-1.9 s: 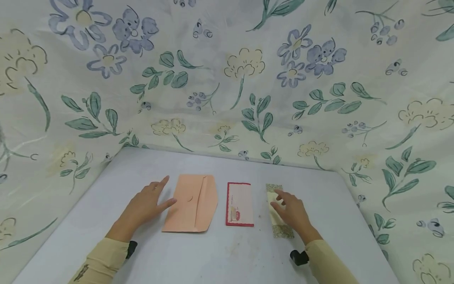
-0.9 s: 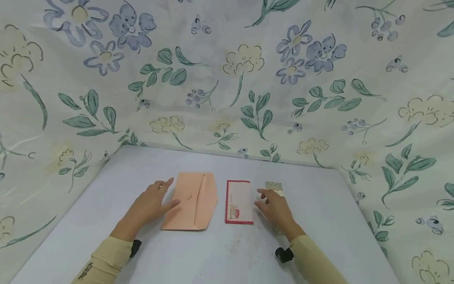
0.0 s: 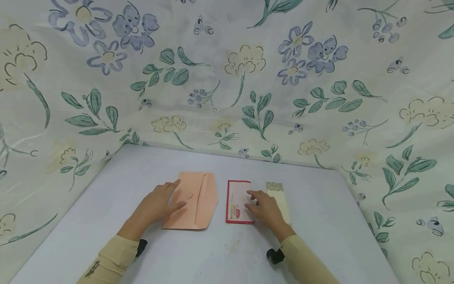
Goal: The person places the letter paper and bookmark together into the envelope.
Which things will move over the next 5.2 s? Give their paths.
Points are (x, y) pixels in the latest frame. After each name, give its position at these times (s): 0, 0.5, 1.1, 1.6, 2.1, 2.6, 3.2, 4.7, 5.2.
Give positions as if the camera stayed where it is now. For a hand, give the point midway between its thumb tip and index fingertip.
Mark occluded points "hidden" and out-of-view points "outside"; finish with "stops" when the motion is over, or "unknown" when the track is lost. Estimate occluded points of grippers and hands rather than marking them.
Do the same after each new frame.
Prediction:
left hand: (172, 191) (177, 192) (183, 195) (187, 197) (187, 198) (186, 199) (186, 199) (187, 196) (188, 194)
right hand: (234, 198) (228, 198) (222, 199) (216, 200) (211, 200) (207, 200) (203, 199) stops

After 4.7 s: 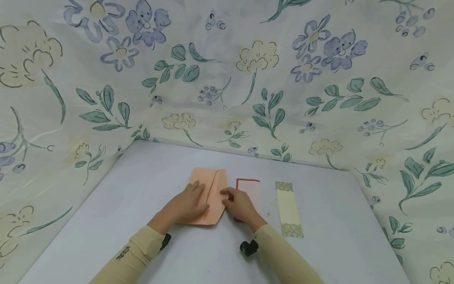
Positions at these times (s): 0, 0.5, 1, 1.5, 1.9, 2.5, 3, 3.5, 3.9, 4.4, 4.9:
right hand: (211, 196) (211, 195) (212, 196) (210, 197) (210, 197) (210, 198) (211, 197) (212, 194) (213, 191) (217, 187) (227, 187)

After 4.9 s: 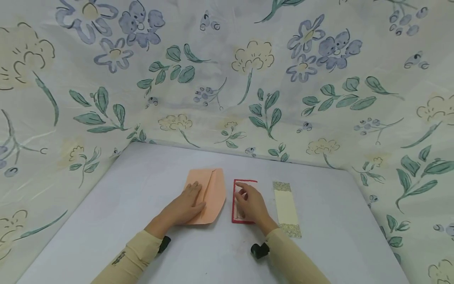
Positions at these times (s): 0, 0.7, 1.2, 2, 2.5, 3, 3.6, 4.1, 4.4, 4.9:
right hand: (224, 188) (232, 188) (236, 189) (240, 190) (242, 191) (241, 192) (239, 193) (238, 194) (240, 193) (242, 189)

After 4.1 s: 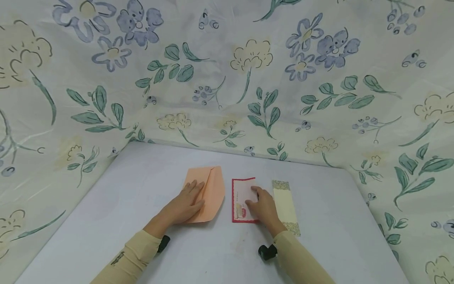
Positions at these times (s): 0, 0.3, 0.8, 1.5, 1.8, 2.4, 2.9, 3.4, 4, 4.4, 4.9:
red-bordered letter paper: (245, 200) (245, 200) (246, 197) (246, 195) (246, 193) (245, 191) (243, 190) (240, 188) (235, 187) (232, 187) (227, 189)
right hand: (237, 193) (239, 192) (241, 188) (242, 185) (241, 184) (241, 181) (239, 180) (236, 178) (231, 177) (227, 178) (222, 179)

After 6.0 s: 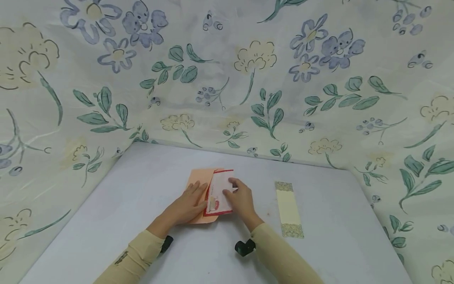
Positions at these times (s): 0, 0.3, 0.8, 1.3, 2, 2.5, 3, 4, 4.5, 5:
red-bordered letter paper: (221, 192) (218, 193) (217, 193) (216, 193) (214, 194) (213, 194) stops
right hand: (215, 184) (212, 185) (211, 185) (211, 185) (209, 185) (207, 188) (203, 188) (203, 188) (204, 186) (206, 185)

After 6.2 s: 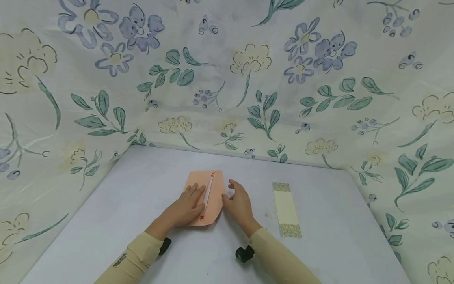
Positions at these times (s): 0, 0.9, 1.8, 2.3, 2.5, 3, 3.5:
right hand: (215, 186) (222, 188) (227, 191) (231, 191) (232, 191) (235, 192) (238, 192)

